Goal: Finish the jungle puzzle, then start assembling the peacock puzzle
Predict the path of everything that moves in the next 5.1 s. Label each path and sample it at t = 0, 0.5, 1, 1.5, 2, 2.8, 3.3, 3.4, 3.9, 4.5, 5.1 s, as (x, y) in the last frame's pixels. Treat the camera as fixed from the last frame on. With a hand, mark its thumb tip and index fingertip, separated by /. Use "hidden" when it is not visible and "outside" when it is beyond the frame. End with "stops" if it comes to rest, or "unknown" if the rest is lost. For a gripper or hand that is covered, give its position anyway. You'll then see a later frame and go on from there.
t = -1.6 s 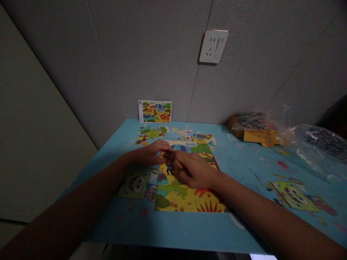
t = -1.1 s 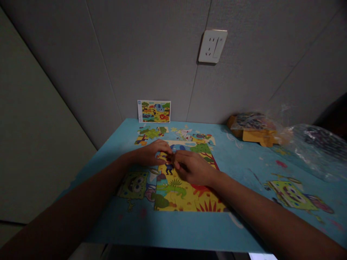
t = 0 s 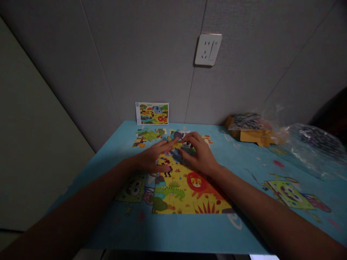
yellow puzzle piece with hippo: (178, 142) (172, 150) (169, 152) (170, 153) (166, 152) (149, 139) (150, 146) (151, 149) (151, 148) hidden hidden
left hand: (170, 170)/(177, 140) (167, 154)/(175, 143) (164, 151)/(169, 140) (165, 151)/(167, 146) (162, 151)/(164, 147) (144, 138)/(146, 135) (145, 144)/(150, 140) (146, 148)/(152, 144) (147, 147)/(148, 142) (144, 131)/(144, 131) (151, 141)/(146, 136)
right hand: (183, 150)/(181, 143) (180, 167)/(166, 157) (178, 155)/(176, 151) (179, 154)/(179, 155) (177, 154)/(176, 155) (179, 151)/(176, 150) (181, 151)/(177, 153) (181, 152)/(177, 153) (181, 153)/(177, 153) (198, 142)/(204, 139) (197, 145)/(202, 139)

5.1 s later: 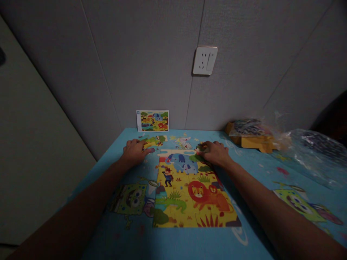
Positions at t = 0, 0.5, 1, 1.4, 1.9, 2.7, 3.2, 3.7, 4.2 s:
white and green puzzle piece: (202, 149) (174, 160) (176, 160) (179, 159) (176, 159) (167, 156) (166, 157) (165, 156) (153, 146)
yellow puzzle piece with tiger: (206, 146) (206, 146) (206, 146) (206, 146) (206, 146) (204, 146) (205, 141) (188, 152) (186, 153)
left hand: (152, 149)/(146, 144) (167, 160)/(173, 153) (170, 163)/(177, 160) (169, 159)/(177, 153) (170, 165)/(175, 159) (164, 162)/(160, 157) (163, 162)/(159, 159) (162, 162)/(164, 152) (149, 151)/(153, 141)
right hand: (198, 152)/(203, 145) (175, 168)/(178, 166) (176, 166)/(176, 150) (184, 163)/(182, 139) (182, 157)/(179, 141) (207, 150)/(208, 143) (207, 145)/(205, 141) (190, 154)/(187, 147) (192, 154)/(186, 147)

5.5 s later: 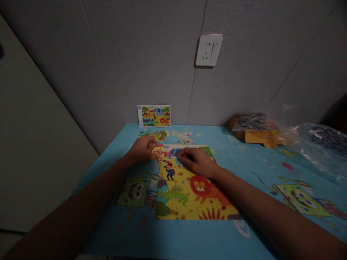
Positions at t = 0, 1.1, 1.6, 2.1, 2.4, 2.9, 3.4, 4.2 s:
partly assembled jungle puzzle: (191, 185) (191, 185) (190, 184) (202, 187) stops
red and blue puzzle piece: (169, 155) (169, 155) (168, 154) (177, 155) stops
yellow puzzle piece with tiger: (159, 153) (155, 160) (154, 160) (164, 162) stops
left hand: (153, 145)/(155, 147) (156, 168)/(158, 157) (157, 169)/(158, 158) (168, 172)/(169, 157) (168, 172)/(170, 157) (168, 172)/(171, 157) (143, 147)/(140, 147) (143, 144)/(138, 137)
right hand: (181, 160)/(178, 159) (182, 160)/(177, 160) (183, 161)/(179, 162) (194, 160)/(193, 160) (194, 158)/(192, 159) stops

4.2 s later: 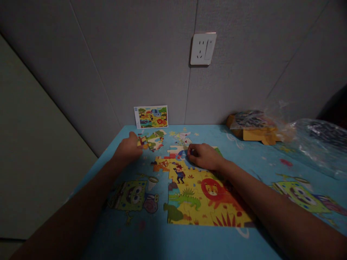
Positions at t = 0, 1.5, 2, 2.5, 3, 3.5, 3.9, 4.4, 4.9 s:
yellow puzzle piece with hippo: (153, 144) (153, 144) (153, 144) (153, 144) (153, 144) (155, 145) (155, 142) (148, 138) (157, 136)
orange and yellow puzzle piece: (142, 143) (153, 161) (153, 163) stops
left hand: (141, 146)/(136, 140) (157, 161)/(154, 157) (151, 169)/(154, 159) (150, 170)/(153, 158) (149, 148)/(147, 153) (156, 150)/(149, 142) (156, 146)/(148, 141) (154, 140)/(144, 142) (157, 142)/(150, 132)
right hand: (191, 156)/(190, 157) (175, 168)/(186, 172) stops

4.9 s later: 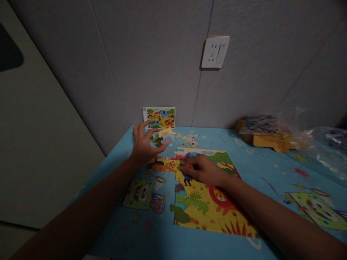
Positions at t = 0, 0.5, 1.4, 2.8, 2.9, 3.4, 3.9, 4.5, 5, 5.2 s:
yellow puzzle piece with hippo: (166, 136) (179, 159) (171, 173) (167, 183) stops
left hand: (165, 142)/(158, 132) (176, 168)/(177, 152) (170, 171)/(165, 163) (165, 173)/(162, 171) (166, 173)/(165, 169) (167, 175)/(167, 172) (167, 175)/(161, 172) stops
right hand: (182, 169)/(193, 175) (184, 160)/(192, 166) (183, 161)/(187, 167) (183, 164)/(188, 170) (183, 164)/(188, 169) (184, 165)/(189, 171) (184, 166)/(187, 171) (178, 187)/(179, 187) (178, 187)/(180, 188) (178, 189)/(179, 190)

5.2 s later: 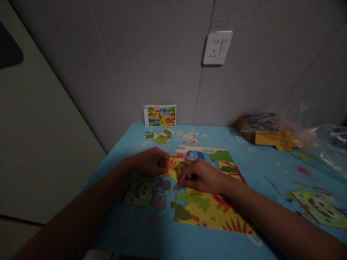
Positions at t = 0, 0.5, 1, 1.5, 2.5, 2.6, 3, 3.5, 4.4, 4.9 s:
white and green puzzle piece: (158, 135) (158, 135) (158, 135) (158, 135) (158, 137) (158, 138) (157, 140) (163, 140) (177, 152) (177, 152)
left hand: (165, 172)/(162, 171) (167, 172)/(162, 171) (167, 171)/(161, 170) (160, 147)/(158, 146) (161, 144)/(158, 140) (160, 143)/(159, 138) (159, 144)/(159, 139) (164, 146)/(164, 132) (174, 159)/(179, 149) (174, 159)/(181, 147)
right hand: (179, 186)/(180, 188) (181, 181)/(181, 184) (182, 185)/(180, 187) (182, 183)/(180, 186) (183, 181)/(181, 183) (183, 181)/(182, 183) (183, 180)/(183, 183) (185, 170)/(186, 174) (186, 160)/(190, 168) (186, 160)/(192, 168)

